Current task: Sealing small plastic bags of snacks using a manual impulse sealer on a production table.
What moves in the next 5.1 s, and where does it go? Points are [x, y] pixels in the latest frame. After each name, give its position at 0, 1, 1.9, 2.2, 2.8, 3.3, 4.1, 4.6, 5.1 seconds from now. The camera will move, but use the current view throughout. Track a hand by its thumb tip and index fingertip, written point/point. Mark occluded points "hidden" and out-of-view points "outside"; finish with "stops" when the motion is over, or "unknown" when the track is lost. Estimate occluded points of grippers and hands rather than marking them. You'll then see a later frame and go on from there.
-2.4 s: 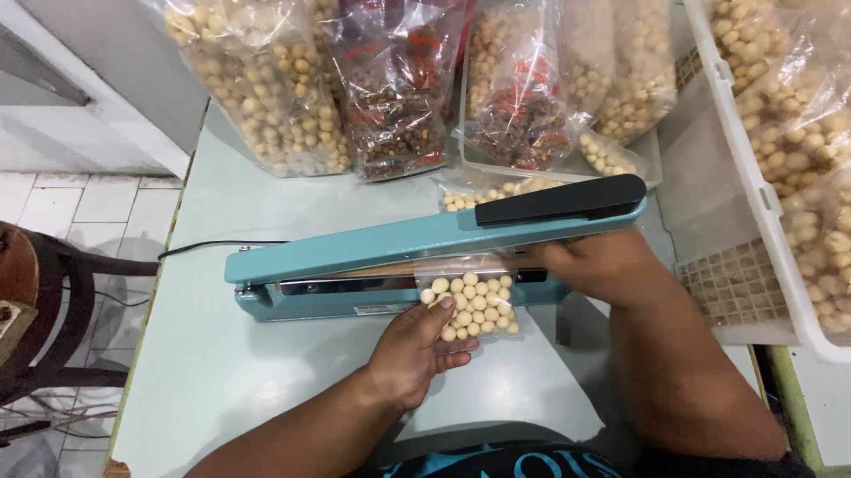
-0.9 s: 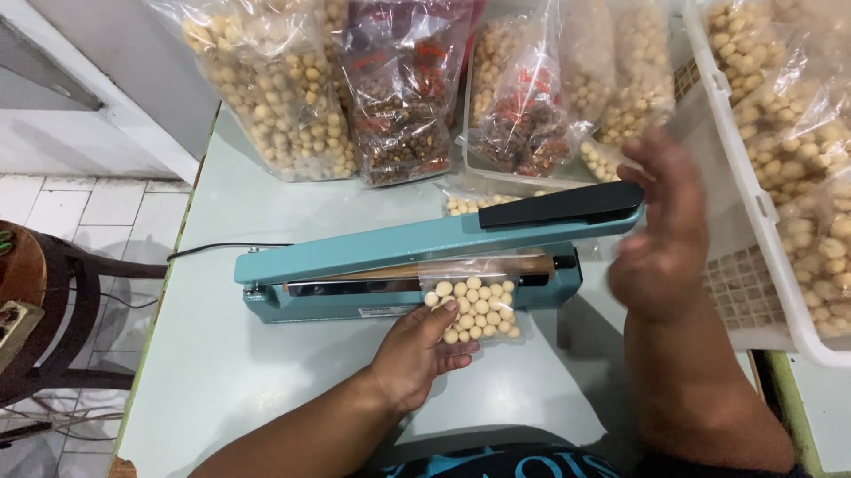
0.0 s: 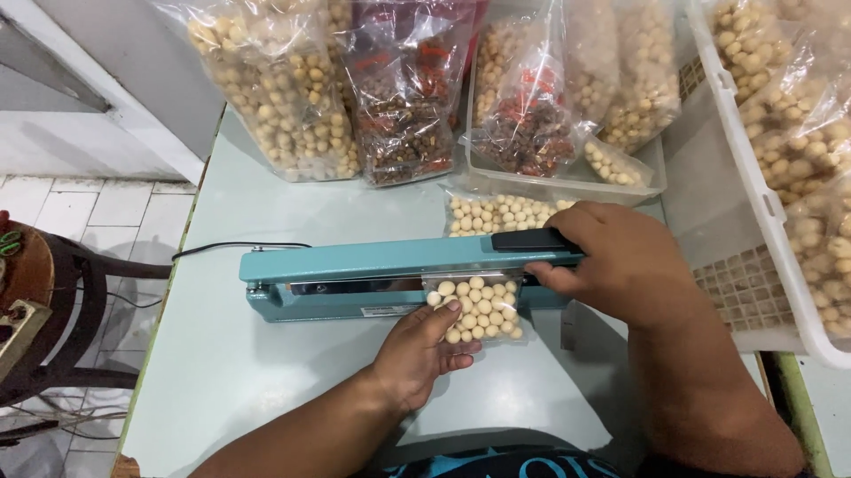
left hand: [457, 301]/[467, 300] [456, 301]/[466, 301] [458, 302]/[468, 303] [457, 302]/[468, 303] [440, 298]/[462, 300] stops
right hand: [534, 271]/[562, 239] [531, 277]/[564, 246] [531, 279]/[555, 258] [529, 278]/[560, 253] [528, 277]/[558, 255] [528, 277]/[558, 256] [528, 277]/[557, 256] [531, 274]/[543, 240] [532, 275]/[545, 244]

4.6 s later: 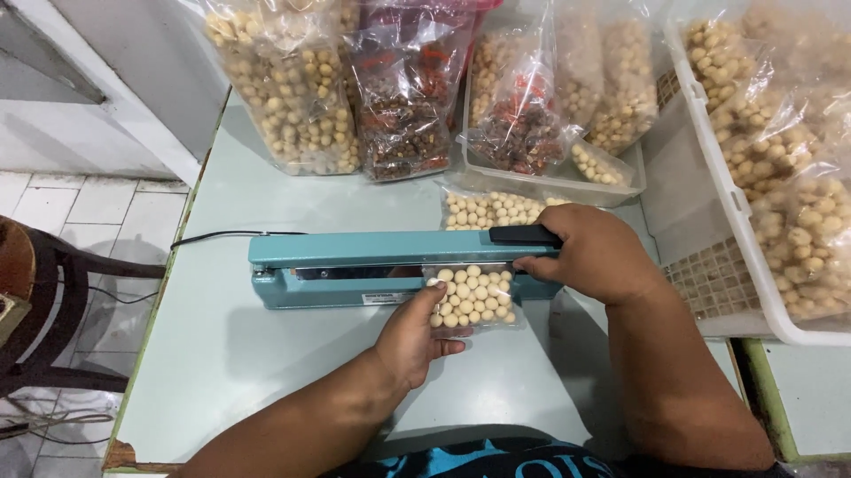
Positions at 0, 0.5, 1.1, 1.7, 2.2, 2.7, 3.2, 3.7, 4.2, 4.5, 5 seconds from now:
teal impulse sealer with black handle: [416, 263] [417, 263] [416, 263] [416, 261] [415, 262] [414, 262] [416, 258] [428, 244] stops
right hand: [525, 262]/[535, 231] [526, 262]/[537, 234] [527, 261]/[538, 235] [526, 267]/[554, 245] [526, 265]/[554, 247] [525, 266]/[556, 247] [530, 259]/[547, 218] [564, 241]/[673, 142] [471, 326]/[438, 250] [447, 320]/[423, 263] [478, 290]/[474, 259]

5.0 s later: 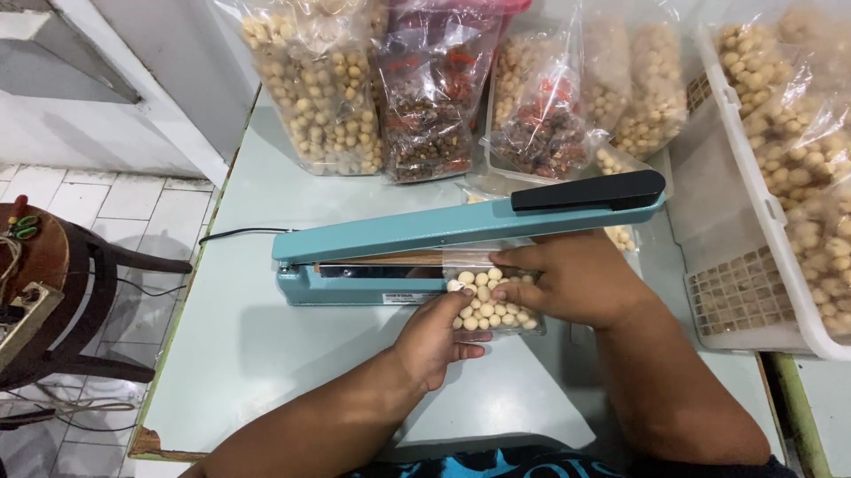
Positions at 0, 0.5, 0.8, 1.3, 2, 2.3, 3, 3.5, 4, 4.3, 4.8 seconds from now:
right hand: [500, 292]/[496, 261] [541, 263]/[535, 258] [553, 259]/[547, 254] [557, 258]/[542, 252] [510, 282]/[486, 261] [479, 312]/[462, 266] [477, 304]/[463, 267] [521, 267]/[509, 258] [561, 248]/[556, 245] [529, 244]/[538, 241] [535, 263]/[546, 248]

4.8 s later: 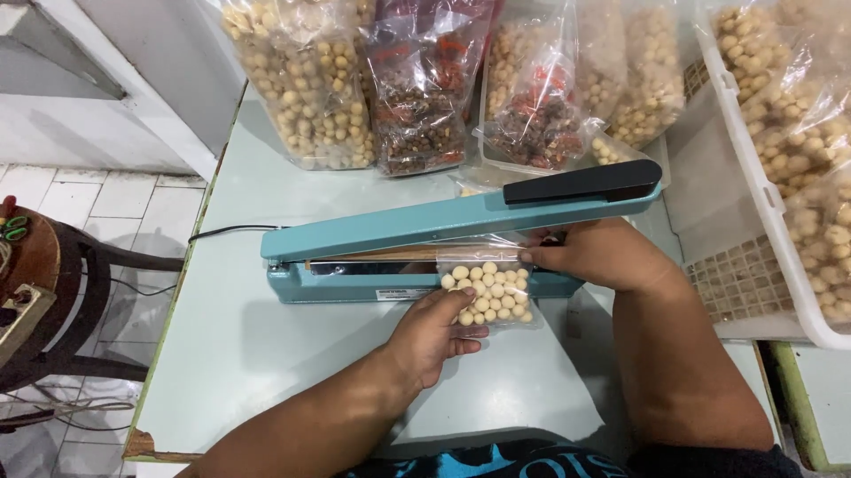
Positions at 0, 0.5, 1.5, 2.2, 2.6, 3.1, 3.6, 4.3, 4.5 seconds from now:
small clear bag of round snacks: [485, 288] [486, 287] [499, 300] [507, 317] [516, 312] [517, 310] [508, 319] [504, 311] [503, 318]
left hand: [471, 290]/[473, 299] [471, 290]/[473, 298] [484, 312]/[481, 299] [499, 331]/[515, 321] [488, 324]/[499, 313] [491, 330]/[501, 315] [474, 299]/[471, 287] [474, 302]/[452, 271] [491, 317]/[468, 285]
right hand: [529, 256]/[540, 241] [539, 250]/[542, 247] [539, 266]/[524, 273] [522, 327]/[540, 314] [520, 294]/[539, 300] [536, 293]/[544, 299] [527, 297]/[525, 290] [524, 297]/[520, 280] [513, 314]/[505, 298]

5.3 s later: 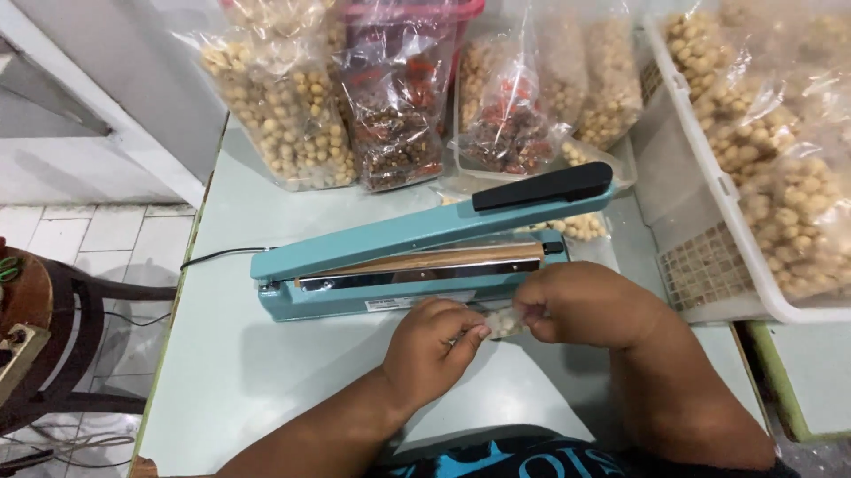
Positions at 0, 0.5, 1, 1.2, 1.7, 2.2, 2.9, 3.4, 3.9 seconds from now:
small clear bag of round snacks: [505, 323] [541, 332] [574, 219] stops
left hand: [485, 332]/[485, 321] [493, 340]/[477, 340] [465, 312]/[439, 256] [473, 320]/[449, 257] [464, 315]/[447, 258] [443, 307]/[399, 258] [485, 349]/[479, 310] [487, 402]/[492, 371] [480, 380]/[479, 366]
right hand: [542, 327]/[533, 325] [588, 330]/[589, 336] [596, 246]/[600, 238] [514, 242]/[511, 237] [465, 289]/[464, 257] [506, 264]/[508, 249] [464, 294]/[454, 253] [361, 319]/[358, 269] [366, 315]/[346, 270]

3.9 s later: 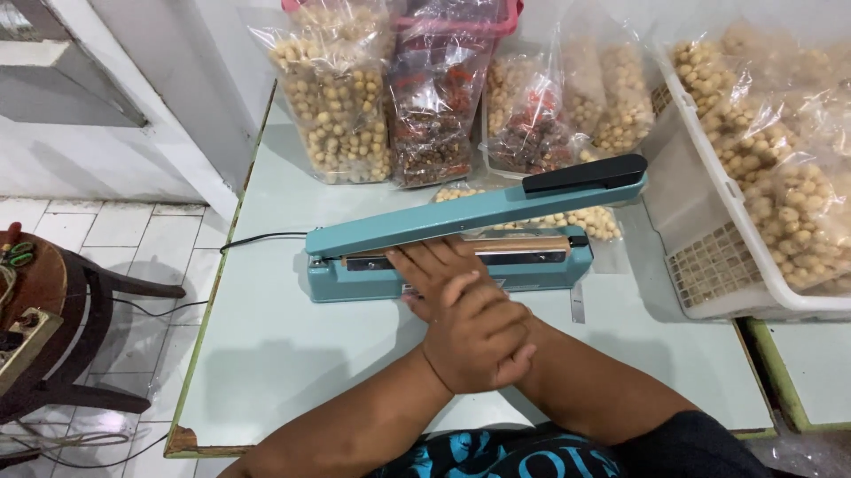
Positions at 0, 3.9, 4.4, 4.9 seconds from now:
left hand: [531, 343]/[526, 334] [495, 284]/[494, 242] [490, 284]/[505, 242] [490, 288]/[492, 244]

